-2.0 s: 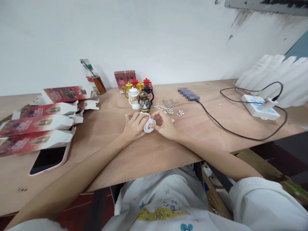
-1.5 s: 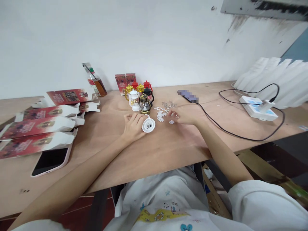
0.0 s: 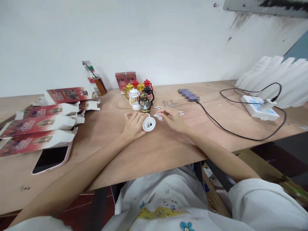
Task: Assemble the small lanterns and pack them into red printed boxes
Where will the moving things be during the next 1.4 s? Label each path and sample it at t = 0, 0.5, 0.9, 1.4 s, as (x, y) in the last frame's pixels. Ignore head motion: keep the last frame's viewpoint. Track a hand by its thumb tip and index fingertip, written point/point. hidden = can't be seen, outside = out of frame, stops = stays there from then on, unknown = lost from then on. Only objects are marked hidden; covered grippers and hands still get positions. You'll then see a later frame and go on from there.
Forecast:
small white battery cover: (156, 116) (150, 122) stops
right hand: (160, 113)/(157, 116) (151, 123)/(151, 124) stops

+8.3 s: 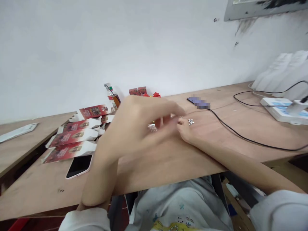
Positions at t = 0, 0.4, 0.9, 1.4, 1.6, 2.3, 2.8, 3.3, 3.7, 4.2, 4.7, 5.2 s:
white mini lantern: hidden (156, 134) (153, 132) (163, 120) (181, 107) (181, 112) (182, 112) (182, 112) (182, 111) (181, 112) (177, 115) (169, 123)
left hand: (167, 117)/(169, 121) (175, 115)/(174, 119) (163, 106)/(165, 109) (161, 101)/(166, 102) (168, 104)/(171, 105) (175, 113)/(174, 114) (174, 111)/(172, 114) (174, 112)/(172, 114) (174, 112)/(172, 114) (174, 112)/(173, 114) (175, 114)/(172, 111) (178, 124)/(175, 119)
right hand: (169, 123)/(167, 123) (173, 116)/(180, 113) (159, 142)/(152, 132) (168, 120)/(169, 119) (183, 108)/(181, 109) (184, 105)/(177, 112) (182, 107)/(176, 112) (182, 106)/(175, 112) (183, 105)/(175, 112) (182, 106)/(175, 113) (179, 108)/(172, 117) (164, 132)/(166, 118)

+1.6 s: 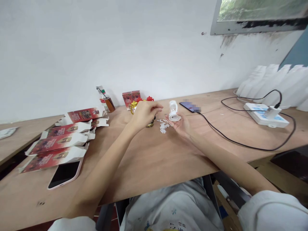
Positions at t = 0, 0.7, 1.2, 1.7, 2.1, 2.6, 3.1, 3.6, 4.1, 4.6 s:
white mini lantern: (174, 111) (174, 116) (174, 116) (174, 116) (174, 115) (173, 116) (170, 119) (162, 127) (149, 133) (151, 132)
left hand: (160, 108)/(163, 109) (168, 117)/(166, 118) (166, 115)/(165, 118) (166, 116)/(165, 118) (166, 116)/(165, 118) (166, 116)/(165, 118) (168, 118)/(164, 115) (171, 128)/(168, 123) (154, 135)/(152, 129) (156, 145)/(153, 131)
right hand: (175, 112)/(174, 113) (176, 109)/(170, 116) (174, 111)/(168, 116) (174, 111)/(168, 116) (175, 110)/(168, 116) (174, 110)/(168, 117) (171, 112)/(165, 120) (157, 135)/(159, 122) (173, 116)/(172, 117) (171, 116)/(172, 118)

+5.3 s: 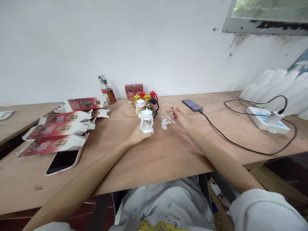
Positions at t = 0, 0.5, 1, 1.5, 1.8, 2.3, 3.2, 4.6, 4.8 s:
white mini lantern: (147, 121) (151, 127) (152, 128) (152, 128) (153, 129) (156, 133) (150, 120) (155, 125) (158, 124)
thin metal wire handle: (170, 107) (167, 113) (165, 114) (164, 115) (163, 115) (164, 117) (165, 113) (167, 117) (170, 114)
left hand: (153, 133)/(151, 128) (153, 137)/(155, 131) (154, 139)/(157, 126) (154, 139)/(157, 129) (154, 140)/(158, 129) (155, 147)/(156, 140) (138, 117)/(141, 128) (145, 122)/(141, 133) (150, 124)/(147, 133)
right hand: (173, 105)/(172, 110) (169, 109)/(168, 114) (169, 110)/(169, 115) (168, 110)/(168, 115) (167, 112)/(167, 115) (164, 114)/(165, 117) (170, 112)/(167, 114) (167, 115)/(165, 118) (170, 112)/(168, 116)

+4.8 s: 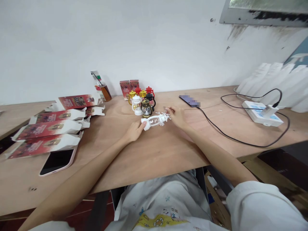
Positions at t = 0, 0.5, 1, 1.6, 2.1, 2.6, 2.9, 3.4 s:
white mini lantern: (154, 121) (157, 124) (157, 125) (149, 114) (149, 114) (153, 119) (152, 126) (152, 124)
thin metal wire handle: (167, 110) (168, 111) (167, 110) (166, 107) (159, 112) hidden hidden hidden
left hand: (146, 121)/(144, 130) (153, 136)/(149, 128) (154, 136)/(151, 128) (146, 121)/(146, 120) (148, 122)/(147, 120) (152, 131)/(150, 121) (151, 134)/(149, 123) (151, 135)/(147, 130)
right hand: (166, 108)/(165, 112) (169, 107)/(165, 109) (168, 108)/(168, 109) (170, 106)/(171, 107) (158, 118)/(160, 119) (149, 128)/(152, 114) (147, 136)/(149, 118) (148, 134)/(147, 123)

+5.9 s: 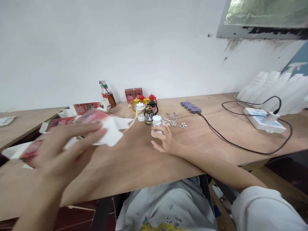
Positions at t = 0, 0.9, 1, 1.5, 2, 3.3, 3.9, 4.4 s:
red printed box: (99, 125) (133, 132) (133, 131) (134, 132) (133, 137) (129, 139) (130, 139) (131, 141)
left hand: (93, 147)/(102, 134) (142, 150)/(143, 127) (141, 147)/(143, 126) (145, 143)/(147, 132) (143, 147)/(143, 144) (142, 145)/(143, 133) (139, 146)/(140, 138) (143, 149)/(144, 142)
right hand: (152, 142)/(149, 134) (154, 139)/(146, 138) (154, 138)/(147, 140) (150, 144)/(145, 142) (154, 140)/(148, 143) (151, 142)/(148, 141) (153, 138)/(146, 139) (148, 147)/(147, 144)

